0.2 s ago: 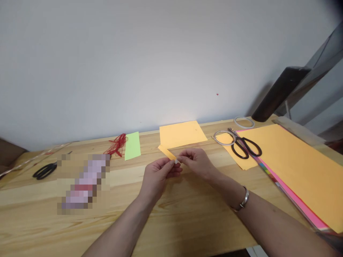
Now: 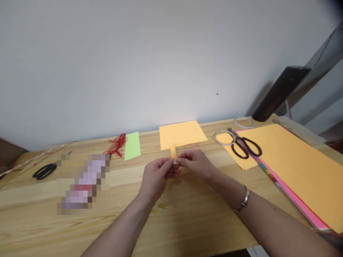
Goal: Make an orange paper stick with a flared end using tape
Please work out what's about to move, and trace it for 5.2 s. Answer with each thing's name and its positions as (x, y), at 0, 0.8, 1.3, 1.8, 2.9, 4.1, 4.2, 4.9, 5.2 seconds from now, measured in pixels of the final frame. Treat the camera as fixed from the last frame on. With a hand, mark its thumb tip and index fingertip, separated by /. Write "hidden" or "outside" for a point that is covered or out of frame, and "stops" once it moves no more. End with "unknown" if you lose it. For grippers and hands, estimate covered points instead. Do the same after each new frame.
folded orange paper strip with taped end: (174, 153) (181, 151) (180, 154) (174, 148) (171, 149) stops
right hand: (176, 160)/(177, 165) (179, 151)/(180, 158) (178, 153)/(182, 162) (178, 160)/(176, 163) (178, 160)/(177, 164) stops

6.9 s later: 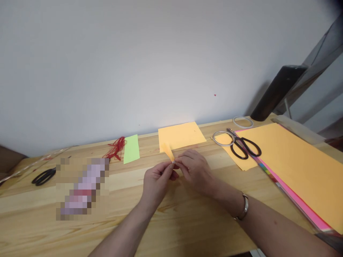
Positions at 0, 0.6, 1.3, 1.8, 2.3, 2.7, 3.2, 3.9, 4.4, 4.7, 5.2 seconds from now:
folded orange paper strip with taped end: (169, 153) (170, 152) (170, 152) (174, 153) (177, 159) (173, 162) (170, 165) (172, 172) (163, 160) (166, 163) (163, 163)
left hand: (174, 164)/(178, 166) (175, 164)/(178, 165) (175, 164)/(178, 166) (176, 164)/(179, 165) (179, 167)/(181, 173) (164, 158)/(167, 162) (170, 159)/(173, 155) (172, 161)/(180, 167) (169, 161)/(168, 159) (171, 162)/(169, 154) (173, 163)/(173, 160)
right hand: (177, 162)/(176, 169) (177, 162)/(176, 168) (178, 161)/(176, 167) (175, 159)/(175, 164) (179, 152)/(177, 156) (177, 166)/(177, 166) (171, 168)/(170, 175) (176, 159)/(175, 163) (178, 154)/(177, 161) (176, 159)/(177, 163) (174, 161)/(176, 169)

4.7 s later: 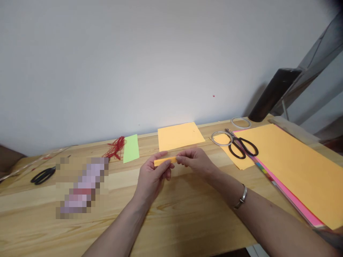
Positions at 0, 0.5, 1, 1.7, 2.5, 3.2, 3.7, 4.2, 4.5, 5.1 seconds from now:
left hand: (170, 160)/(168, 153) (173, 161)/(172, 159) (173, 163)/(174, 165) (169, 159)/(169, 160) stops
right hand: (176, 158)/(176, 162) (173, 160)/(175, 168) (174, 163)/(179, 170) (177, 159)/(174, 161) (177, 161)/(175, 163) stops

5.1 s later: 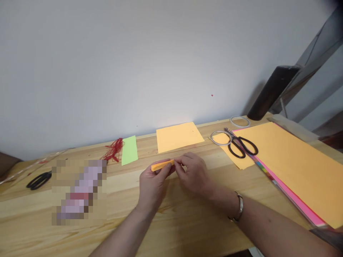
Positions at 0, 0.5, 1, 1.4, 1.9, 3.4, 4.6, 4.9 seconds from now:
right hand: (177, 162)/(174, 166) (177, 161)/(173, 165) (177, 155)/(175, 162) (174, 159)/(175, 159) (175, 159)/(174, 157) (176, 162)/(174, 167) (175, 164)/(171, 169) (175, 165)/(171, 170)

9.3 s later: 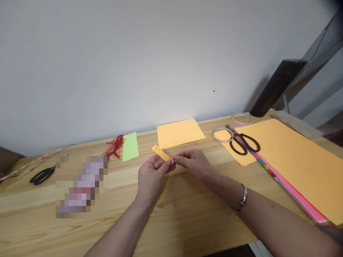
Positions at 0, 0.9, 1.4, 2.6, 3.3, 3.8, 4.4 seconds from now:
left hand: (173, 160)/(169, 153) (173, 159)/(170, 158) (173, 159)/(170, 157) (174, 160)/(171, 158) (174, 160)/(172, 158) (173, 159)/(170, 155) (177, 160)/(173, 159)

